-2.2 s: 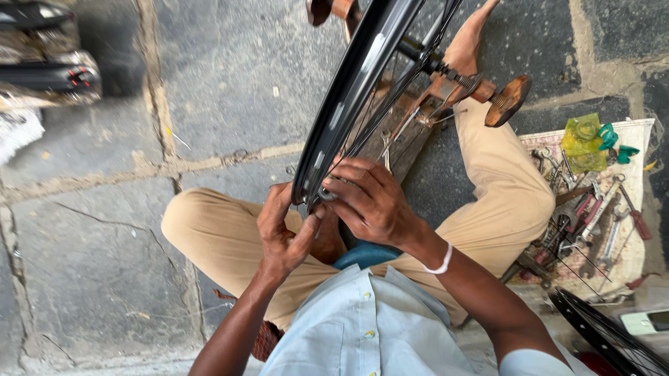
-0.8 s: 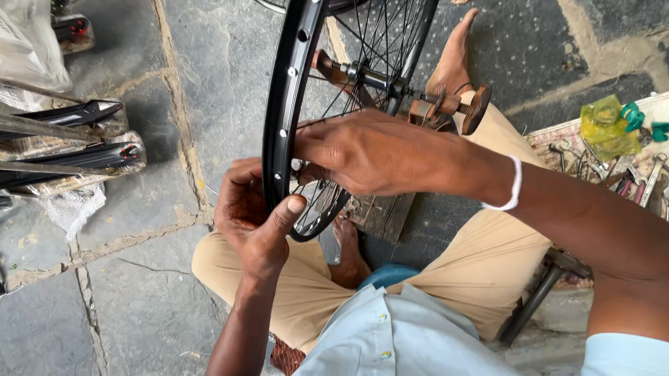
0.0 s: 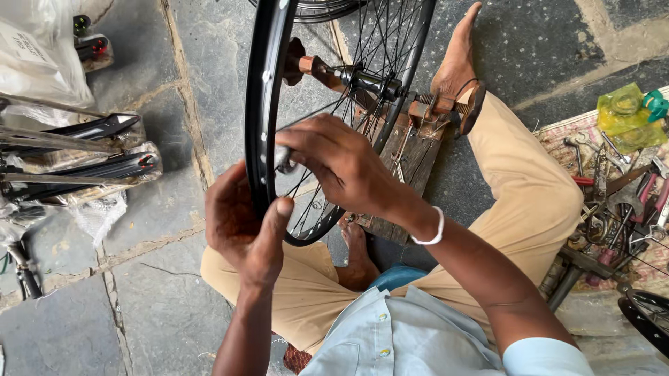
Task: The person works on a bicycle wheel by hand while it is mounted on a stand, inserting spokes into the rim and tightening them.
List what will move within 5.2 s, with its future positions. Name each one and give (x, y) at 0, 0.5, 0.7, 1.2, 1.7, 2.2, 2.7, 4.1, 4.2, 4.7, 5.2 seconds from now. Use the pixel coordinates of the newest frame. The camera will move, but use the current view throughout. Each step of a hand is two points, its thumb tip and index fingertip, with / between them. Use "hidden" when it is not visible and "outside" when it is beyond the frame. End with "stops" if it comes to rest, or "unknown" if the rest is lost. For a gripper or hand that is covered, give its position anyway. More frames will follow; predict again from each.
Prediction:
black spoked bicycle wheel: (332, 99) (323, 101) (319, 103) (320, 108) (320, 102) (325, 114) (359, 127) (394, 124) (393, 129) (378, 126) (379, 123)
small round metal spoke wrench: (284, 159) (280, 177) (274, 178) (280, 184) (347, 198) (392, 207) (424, 213) (326, 256) (314, 255) (337, 235) (338, 245)
left hand: (284, 200)/(244, 166) (279, 211)/(253, 186) (280, 213)/(251, 186) (286, 217)/(268, 177) (285, 210)/(253, 184) (287, 211)/(247, 164) (306, 190)/(313, 194) (363, 186)/(357, 188) (363, 189)/(357, 191) (360, 186)/(355, 187) (357, 181)/(354, 183)
right hand: (294, 158)/(278, 139) (284, 201)/(254, 173) (283, 202)/(267, 173) (282, 205)/(282, 177) (282, 179)/(268, 168) (296, 187)/(286, 163) (426, 215)/(427, 215) (305, 256)/(327, 259) (293, 256)/(319, 259) (330, 236)/(334, 230) (329, 241)/(337, 244)

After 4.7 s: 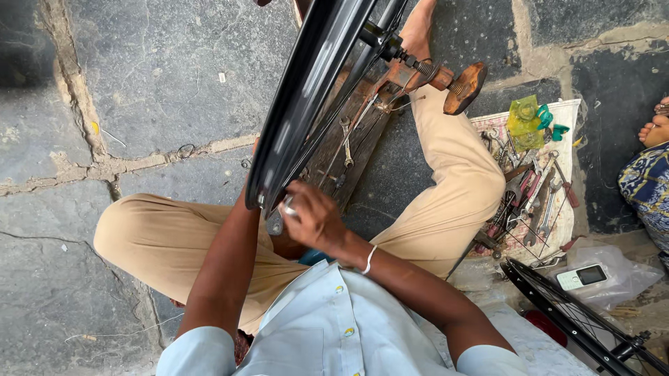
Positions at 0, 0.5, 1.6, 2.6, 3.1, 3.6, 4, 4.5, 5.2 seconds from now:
black spoked bicycle wheel: (322, 84) (323, 80) (350, 72) (333, 57) (345, 60) (354, 67) (360, 66) (350, 69) (339, 62)
small round metal spoke wrench: (290, 207) (288, 217) (286, 177) (296, 157) (280, 167) (298, 156) (291, 153) (300, 131) (286, 142)
left hand: (293, 148)/(286, 148) (291, 142)/(285, 143) (258, 193)/(258, 182) (251, 199)/(238, 159) (253, 190)/(249, 172) (260, 186)/(263, 152) (252, 180)/(238, 150) (249, 168)/(235, 145) (238, 176)/(232, 167)
right hand: (280, 208)/(288, 201) (276, 213)/(288, 217) (275, 206)/(271, 177) (300, 163)/(305, 134) (274, 201)/(267, 177) (302, 167)/(314, 150) (278, 195)/(268, 154) (309, 131)/(326, 93) (294, 141)/(295, 119)

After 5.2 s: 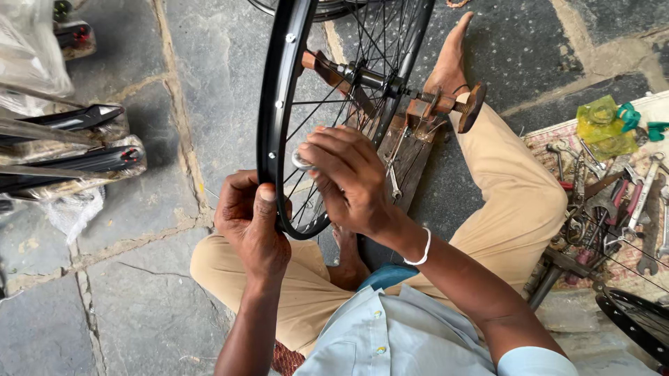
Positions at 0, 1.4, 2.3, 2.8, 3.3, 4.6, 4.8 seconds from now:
black spoked bicycle wheel: (339, 98) (348, 103) (349, 96) (344, 100) (352, 102) (348, 100) (357, 105)
small round metal spoke wrench: (302, 160) (305, 174) (305, 177) (303, 169) (302, 183) (305, 173) (312, 174)
left hand: (267, 185)/(270, 182) (283, 183)/(293, 170) (286, 186)/(293, 179) (272, 183)/(275, 175) (275, 180)/(288, 181) (281, 180)/(287, 175) (288, 171)/(296, 171)
right hand: (311, 160)/(305, 142) (305, 190)/(308, 173) (309, 194)/(317, 177) (316, 196)/(299, 140) (308, 189)/(304, 181) (296, 172)/(303, 168) (314, 190)/(319, 169)

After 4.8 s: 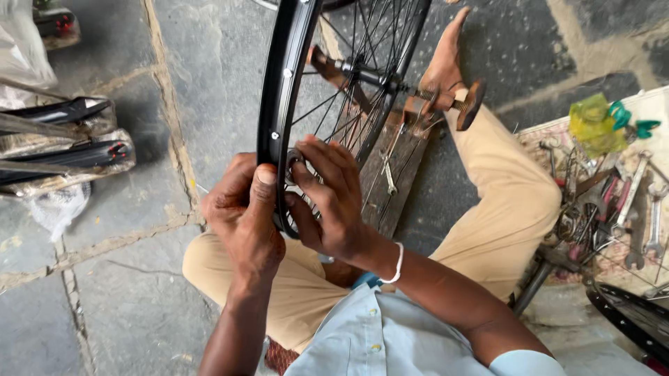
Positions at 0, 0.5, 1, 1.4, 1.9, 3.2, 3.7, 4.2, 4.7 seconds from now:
black spoked bicycle wheel: (337, 94) (334, 123) (346, 121) (340, 121) (344, 119) (346, 117) (337, 116) (318, 95) (319, 86)
small round metal spoke wrench: (294, 167) (408, 175) hidden hidden hidden hidden (334, 203) (279, 162) (275, 162)
left hand: (268, 166)/(277, 165) (260, 197)/(288, 197) (316, 214)/(320, 209) (334, 211)/(330, 208) (329, 209)/(327, 203) (335, 204)/(332, 200) (301, 220)/(303, 211) (258, 174)/(263, 165) (252, 177)/(252, 168)
right hand: (296, 184)/(301, 162) (412, 174)/(406, 178) (365, 161)/(387, 176) (369, 165)/(391, 179) (372, 167)/(394, 181) (373, 166)/(394, 180) (337, 211)/(340, 190) (273, 182)/(258, 154) (263, 187)/(252, 166)

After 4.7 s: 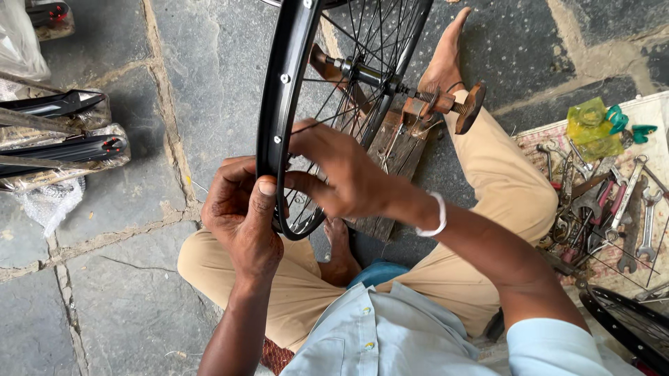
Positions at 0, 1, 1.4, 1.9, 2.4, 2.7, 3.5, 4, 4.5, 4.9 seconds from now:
small round metal spoke wrench: (290, 165) (295, 159) (288, 163) (288, 164) (304, 168) (302, 170) (288, 172) (331, 160) (305, 158) (303, 161)
left hand: (268, 180)/(266, 170) (267, 172)/(259, 150) (266, 176)/(265, 166) (264, 178)/(259, 159) (274, 188)/(266, 164) (273, 182)/(266, 161) (265, 179)/(261, 160) (285, 215)/(236, 146) (298, 197)/(262, 150) (300, 198)/(266, 152)
right hand: (276, 189)/(267, 168) (302, 155)/(296, 136) (278, 184)/(268, 157) (280, 160)/(277, 151) (307, 173)/(288, 152) (292, 160)/(297, 158) (273, 164)/(288, 168) (341, 162)/(350, 142) (302, 166)/(293, 142) (300, 172)/(284, 144)

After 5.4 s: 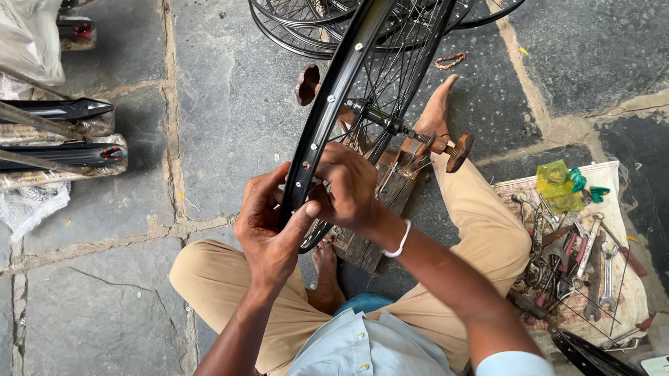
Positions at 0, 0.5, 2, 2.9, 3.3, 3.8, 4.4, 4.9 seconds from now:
black spoked bicycle wheel: (361, 120) (352, 137) (357, 151) (347, 145) (354, 154) (347, 152) (350, 128) (355, 120)
small round metal spoke wrench: (319, 183) (363, 145) hidden hidden hidden (362, 213) (306, 185) (310, 189)
left hand: (313, 204)/(289, 167) (330, 193)/(301, 130) (329, 239)/(320, 234) (318, 221)/(301, 204) (328, 239)/(321, 227) (303, 239)/(304, 232) (284, 194)/(280, 184) (288, 193)/(286, 187)
right hand: (294, 201)/(313, 176) (360, 168)/(363, 158) (365, 206)/(381, 224) (366, 203)/(383, 222) (366, 204)/(383, 221) (359, 222)/(364, 215) (306, 207)/(284, 181) (313, 199)/(298, 181)

